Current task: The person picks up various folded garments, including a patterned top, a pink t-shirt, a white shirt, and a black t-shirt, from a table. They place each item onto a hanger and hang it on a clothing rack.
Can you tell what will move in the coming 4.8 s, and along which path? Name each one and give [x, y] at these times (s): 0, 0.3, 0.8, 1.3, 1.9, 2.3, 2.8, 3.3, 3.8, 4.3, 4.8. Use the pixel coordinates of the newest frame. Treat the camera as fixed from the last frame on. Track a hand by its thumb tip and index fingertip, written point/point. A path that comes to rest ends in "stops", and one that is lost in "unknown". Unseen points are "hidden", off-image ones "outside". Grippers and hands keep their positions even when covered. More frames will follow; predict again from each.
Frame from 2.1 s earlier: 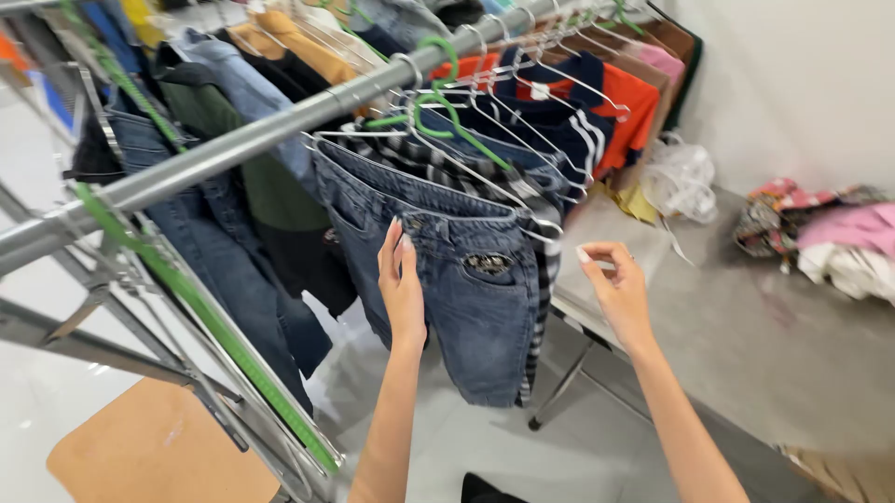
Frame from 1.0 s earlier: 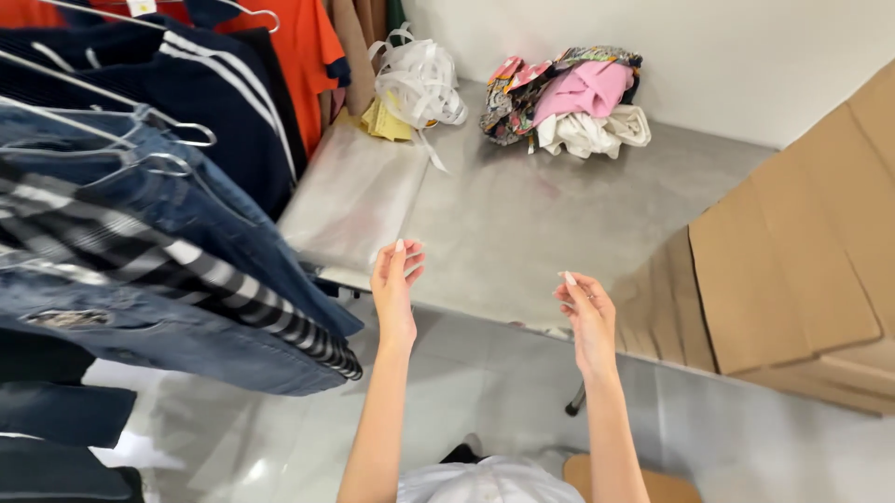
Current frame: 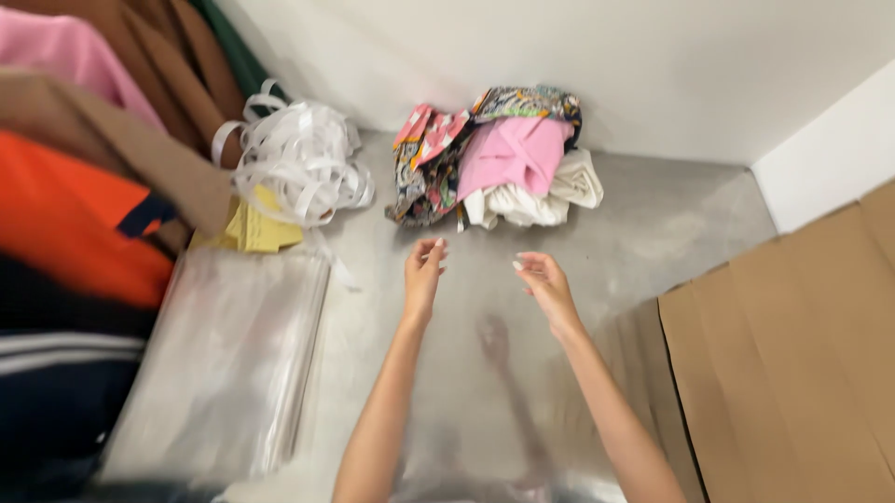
multicolored patterned top: [436, 156] [435, 149] [460, 173] [531, 238] [535, 393] [496, 476] outside outside outside outside outside
left hand: [441, 241]/[446, 245] [440, 192]/[405, 163] [468, 219]/[456, 209] [534, 271]/[533, 261] [503, 403]/[501, 380] [412, 491]/[422, 470] outside outside outside outside outside
right hand: [518, 267]/[524, 256] [543, 207]/[571, 194] [534, 219]/[540, 219] [567, 239]/[563, 241] [569, 356]/[556, 350] [587, 402]/[561, 401] [447, 501]/[433, 490] outside outside outside outside

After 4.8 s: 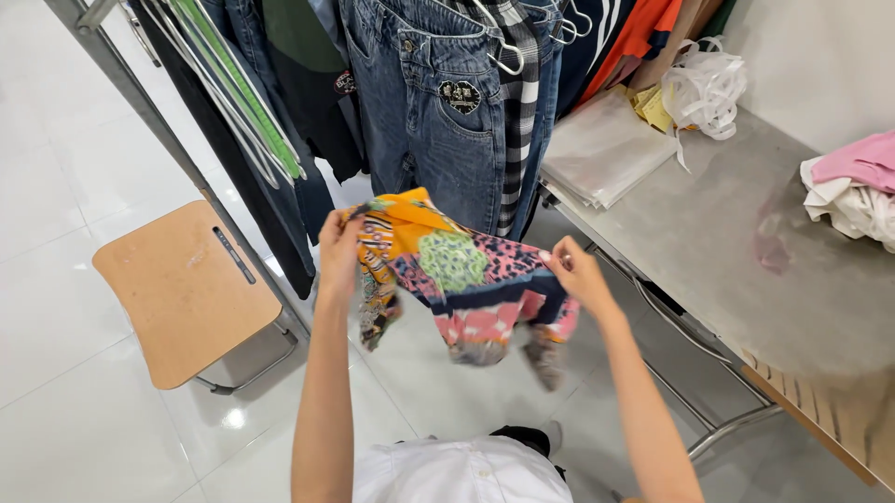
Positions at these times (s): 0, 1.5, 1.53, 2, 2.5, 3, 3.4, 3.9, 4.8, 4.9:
multicolored patterned top: [454, 277] [527, 300] [526, 304] [513, 337] [438, 273] [360, 277] [332, 274] [326, 247] [431, 283] [454, 288]
white wire hanger: hidden hidden hidden hidden hidden hidden hidden [227, 59] [486, 151] [502, 162]
left hand: [365, 217]/[367, 215] [481, 233]/[484, 221] [492, 244]/[496, 224] [510, 268]/[505, 257] [316, 227]/[309, 238] [284, 232]/[281, 228] [273, 206]/[280, 206] [284, 196]/[292, 199] [355, 223]/[360, 223] [384, 224]/[393, 226]
right hand: [546, 261]/[551, 257] [566, 266]/[566, 281] [567, 266]/[563, 280] [559, 242]/[553, 241] [561, 203]/[549, 217] [362, 147]/[348, 141] [270, 150]/[265, 128] [272, 147]/[267, 106] [521, 238]/[521, 228] [539, 254]/[544, 247]

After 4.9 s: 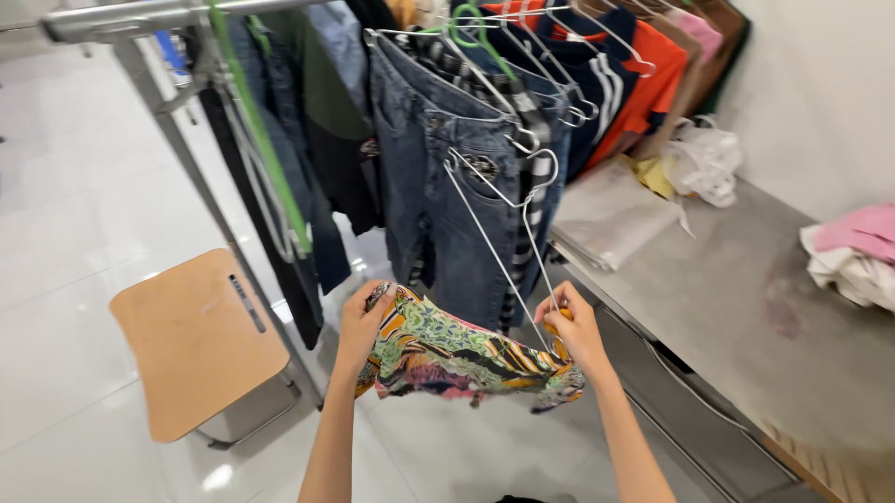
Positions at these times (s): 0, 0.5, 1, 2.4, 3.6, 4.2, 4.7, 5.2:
multicolored patterned top: [461, 352] [496, 382] [462, 389] [484, 402] [532, 374] [544, 370] [536, 381] [495, 377]
white wire hanger: [509, 231] [588, 320] [586, 328] [603, 331] [608, 329] [611, 343] [576, 324] [528, 308]
left hand: [395, 287]/[404, 289] [507, 302]/[522, 300] [508, 334]/[496, 324] [506, 324]/[511, 325] [432, 302]/[438, 301] [440, 304]/[445, 303] [473, 320]/[476, 318] [454, 308]/[451, 309]
right hand: [545, 320]/[550, 314] [583, 313]/[577, 327] [604, 324]/[593, 343] [615, 334]/[610, 364] [623, 311]/[637, 344] [606, 322]/[621, 348] [564, 306]/[583, 328] [554, 329]/[553, 296]

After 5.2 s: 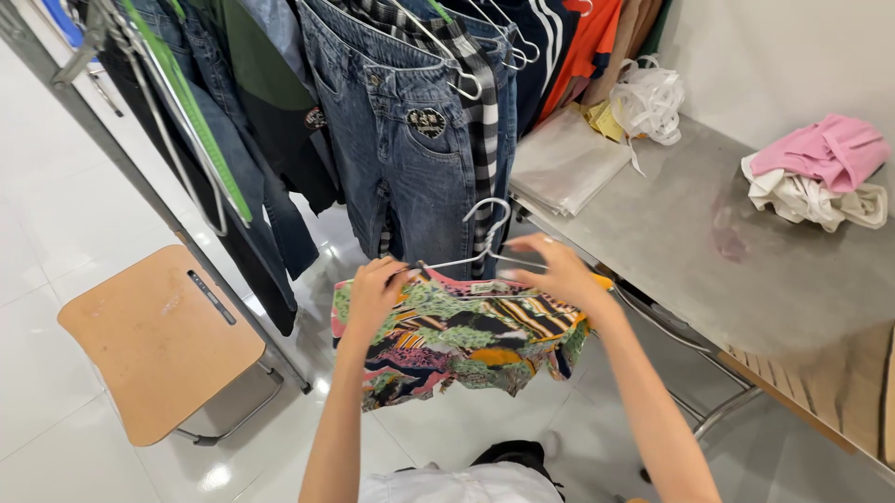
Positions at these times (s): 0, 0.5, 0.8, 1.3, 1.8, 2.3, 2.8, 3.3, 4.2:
multicolored patterned top: [461, 333] [428, 270] [398, 174] [387, 153] [392, 247] stops
pink t-shirt: [824, 151] [824, 151] [824, 151] [824, 151] [824, 151] [824, 151] [824, 151] [813, 158] [786, 188]
white wire hanger: [482, 260] [403, 143] [364, 1] outside [385, 19] stops
left hand: [414, 272]/[412, 274] [362, 229]/[345, 204] [324, 201]/[327, 192] [334, 205]/[343, 202] [479, 185]/[487, 188] [649, 162]/[654, 163] [697, 163]/[699, 165] [706, 149]/[708, 154] [763, 233]/[760, 219]
right hand: [512, 278]/[510, 247] [500, 201]/[494, 203] [458, 94]/[453, 101] [424, 85]/[438, 69] [580, 164]/[577, 164] [836, 232]/[828, 229] [856, 243]/[854, 246] [812, 202]/[843, 218] [814, 215]/[793, 222]

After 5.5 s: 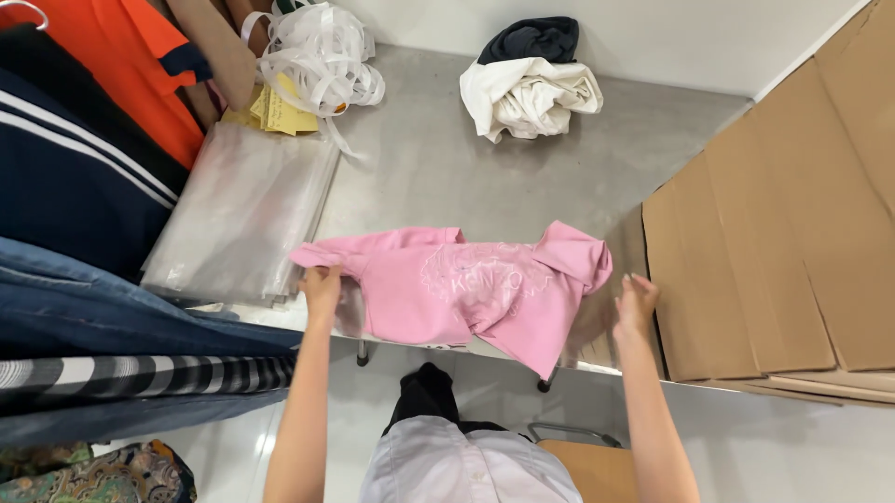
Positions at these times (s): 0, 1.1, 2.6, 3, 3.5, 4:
pink t-shirt: [468, 291] [491, 292] outside outside outside outside
left hand: [340, 265]/[329, 267] [467, 232]/[471, 209] outside outside outside outside
right hand: [624, 274]/[637, 276] [487, 257]/[498, 240] outside outside outside outside

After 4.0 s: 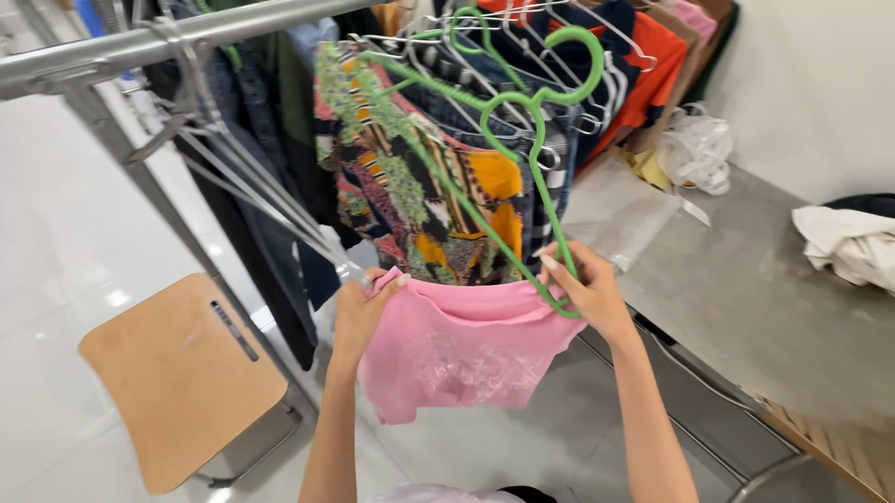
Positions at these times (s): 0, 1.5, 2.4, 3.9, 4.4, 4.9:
pink t-shirt: [464, 342] [518, 419] [525, 397] [487, 304] [402, 181] [395, 215]
green plastic hanger: [496, 168] [718, 345] [601, 355] [477, 205] [364, 55] [365, 64]
left hand: [404, 280]/[397, 283] [587, 386]/[585, 382] [476, 312]/[482, 313] [437, 217]/[404, 191] [417, 169]/[387, 149] [490, 173]/[490, 168]
right hand: [544, 265]/[539, 259] [734, 363]/[724, 404] [644, 355]/[651, 388] [566, 261]/[560, 253] [452, 134]/[449, 123] [565, 165]/[564, 155]

